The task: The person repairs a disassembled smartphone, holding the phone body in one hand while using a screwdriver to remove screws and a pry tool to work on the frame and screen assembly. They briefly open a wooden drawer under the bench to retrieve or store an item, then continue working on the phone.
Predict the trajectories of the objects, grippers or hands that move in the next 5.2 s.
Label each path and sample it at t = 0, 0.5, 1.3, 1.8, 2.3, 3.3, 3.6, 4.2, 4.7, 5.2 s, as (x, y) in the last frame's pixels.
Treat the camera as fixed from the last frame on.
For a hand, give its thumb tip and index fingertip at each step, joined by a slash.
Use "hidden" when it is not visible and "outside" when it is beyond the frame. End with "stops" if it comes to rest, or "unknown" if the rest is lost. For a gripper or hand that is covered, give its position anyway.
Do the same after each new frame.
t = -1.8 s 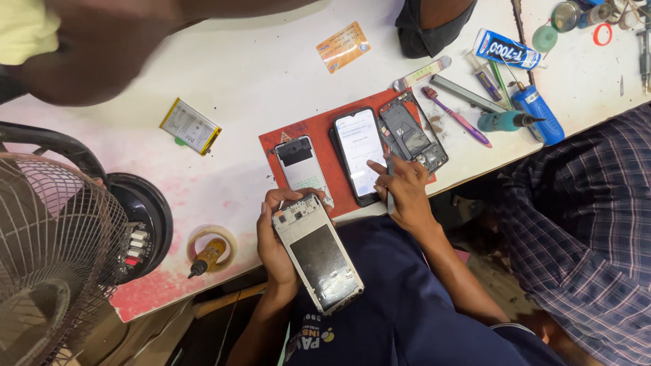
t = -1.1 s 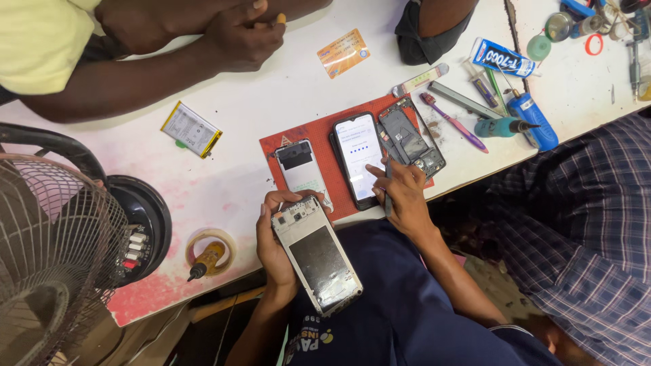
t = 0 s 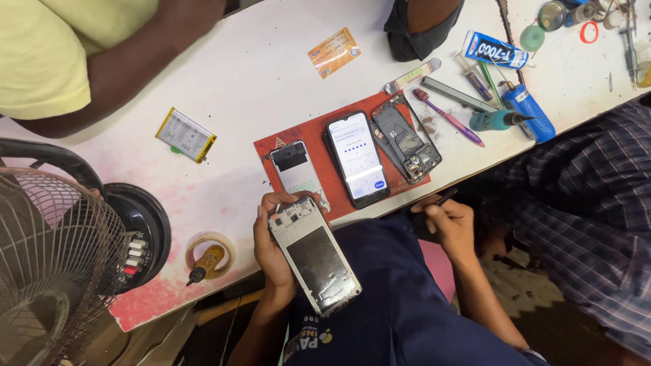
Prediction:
black tweezers: (444, 199) (414, 220) (368, 240) (365, 238) (360, 265) (344, 271) (346, 272) (347, 271) (347, 270) (410, 194)
left hand: (260, 207)/(294, 203) (266, 205)/(299, 201) (267, 219)/(301, 212) (268, 217)/(304, 211) (257, 220)/(292, 210) (248, 224)/(289, 211) (248, 224)/(290, 211) (250, 222)/(291, 211) (250, 222)/(292, 210) (251, 217)/(289, 205)
right hand: (427, 207)/(419, 209) (391, 224)/(390, 210) (339, 228)/(342, 220) (336, 228)/(340, 218) (339, 265)/(332, 259) (335, 287)/(321, 275) (334, 283)/(321, 276) (334, 283)/(322, 273) (333, 282)/(322, 273) (385, 182)/(398, 175)

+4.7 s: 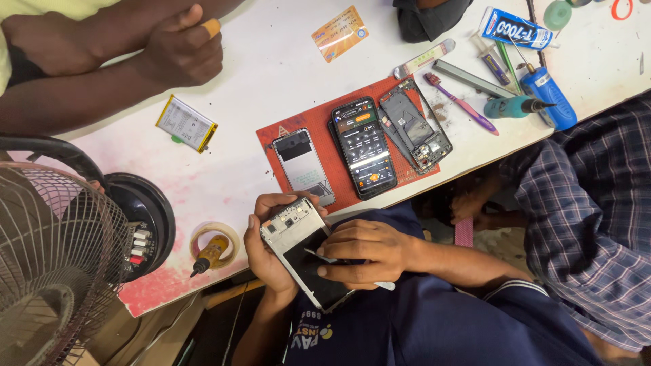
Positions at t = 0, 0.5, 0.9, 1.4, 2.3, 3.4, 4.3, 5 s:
disassembled white phone body: (306, 255) (313, 251) (316, 249) (311, 246) (308, 241) (339, 255) (346, 270) (348, 269)
black tweezers: (348, 265) (416, 185) (408, 158) (405, 119) (390, 25) (406, 212) (402, 246) (403, 241)
smartphone with lit screen: (363, 146) (363, 146) (363, 146) (363, 123) (346, 42) (347, 38) hidden hidden
left hand: (249, 216)/(293, 203) (251, 210)/(290, 197) (258, 205)/(295, 193) (250, 204)/(287, 190) (246, 202)/(281, 187) (280, 186)/(328, 185) (295, 200)/(346, 199) (298, 198)/(348, 200)
right hand: (334, 277)/(323, 268) (391, 172)/(404, 165) (357, 194)/(390, 167) (364, 164)/(389, 131) (364, 84)/(373, 40) (375, 205)/(380, 194) (357, 227)/(362, 224) (361, 224)/(367, 223)

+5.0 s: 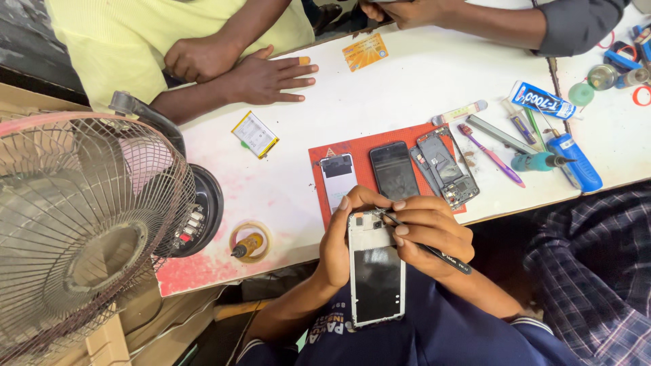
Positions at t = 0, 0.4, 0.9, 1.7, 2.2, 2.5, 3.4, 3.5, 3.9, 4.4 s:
black tweezers: (429, 248) (424, 246) (428, 247) (416, 239) stops
right hand: (393, 229)/(399, 227) (386, 231)/(390, 225) (391, 228)/(398, 227) (387, 230)/(390, 222) (382, 230)/(386, 220) (381, 229)/(386, 220) (387, 227)/(392, 220) (385, 228)/(391, 219) (382, 229)/(385, 217) (385, 226)/(390, 219)

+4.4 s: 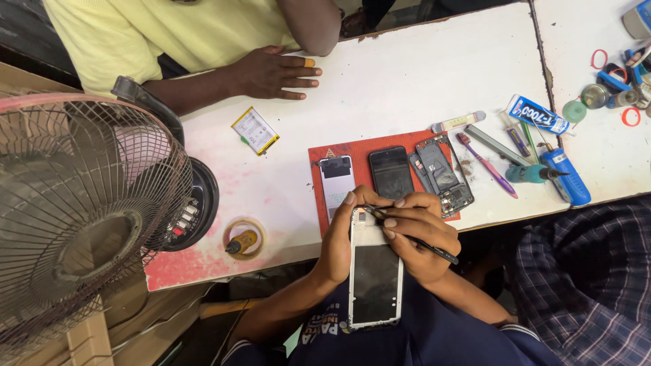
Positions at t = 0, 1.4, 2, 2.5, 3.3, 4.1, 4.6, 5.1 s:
black tweezers: (412, 239) (433, 246) (447, 248) (440, 249) (439, 247) (439, 246) (437, 245) (432, 245)
left hand: (348, 194)/(383, 211) (341, 195)/(377, 211) (336, 199)/(378, 211) stops
right hand: (383, 228)/(389, 221) (402, 224)/(409, 223) (420, 231)/(427, 228) (407, 230)/(416, 227) (408, 230)/(416, 226) (407, 231)/(416, 226) (405, 229)/(412, 227) (400, 227)/(408, 226)

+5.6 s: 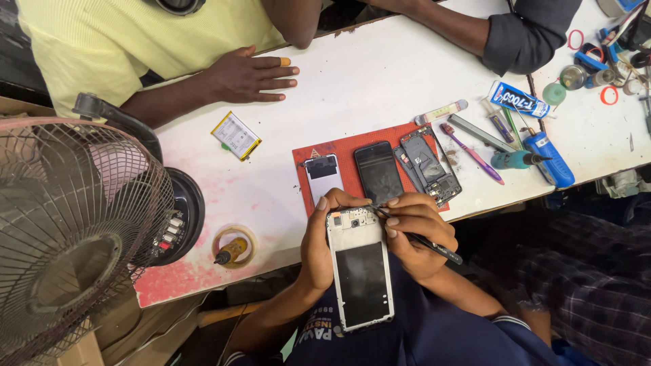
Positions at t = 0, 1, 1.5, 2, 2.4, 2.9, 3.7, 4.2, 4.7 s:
disassembled white phone body: (360, 268) (364, 267) (366, 266) (366, 266) (367, 264) (346, 263) (310, 251) (325, 267) (343, 262)
black tweezers: (418, 238) (408, 229) (399, 227) (395, 222) (398, 223) (422, 227) (511, 259) hidden hidden
wooden drawer: hidden hidden hidden hidden hidden hidden hidden (490, 212) (490, 234)
left hand: (321, 198)/(362, 208) (325, 193)/(365, 203) (330, 192)/(368, 203) (332, 190)/(368, 203) (334, 192)/(368, 202) (306, 195)/(356, 198) (293, 186)/(333, 202) (303, 207)/(342, 210) (327, 200)/(360, 207)
right hand: (386, 225)/(392, 221) (376, 222)/(381, 215) (370, 225)/(372, 213) (367, 225)/(368, 212) (372, 223)/(375, 212) (399, 222)/(398, 209) (489, 251)/(497, 251) (474, 229)/(478, 209) (481, 275)/(488, 252)

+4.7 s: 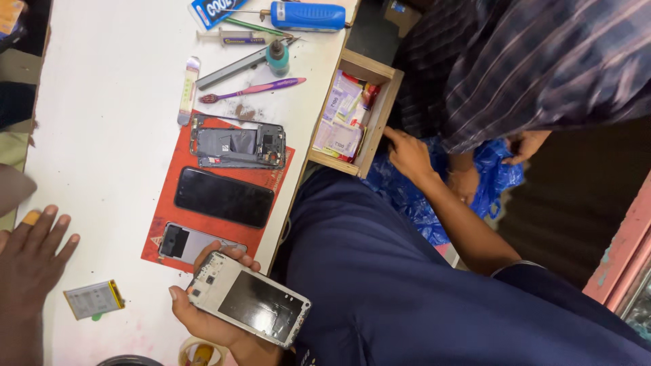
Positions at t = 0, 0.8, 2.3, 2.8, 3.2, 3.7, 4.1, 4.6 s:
disassembled white phone body: (249, 300) (246, 295) (243, 282) (245, 284) (249, 301) (250, 290) (236, 284) (231, 287)
folded purple banknote: (342, 138) (342, 138) (342, 138) (342, 138) (348, 148) (340, 148) (341, 127) (346, 119)
left hand: (170, 289)/(218, 243) (166, 278)/(218, 236) (165, 263)/(214, 224) (169, 263)/(217, 223) (169, 293)/(213, 245) (171, 281)/(216, 237) (155, 269)/(203, 227) (151, 272)/(200, 231)
right hand: (389, 142)/(376, 120) (387, 143)/(378, 124) (400, 149)/(394, 128) (419, 142)/(410, 127) (340, 131)/(318, 115) (339, 142)/(320, 124) (353, 135)/(346, 123) (366, 117)/(361, 106)

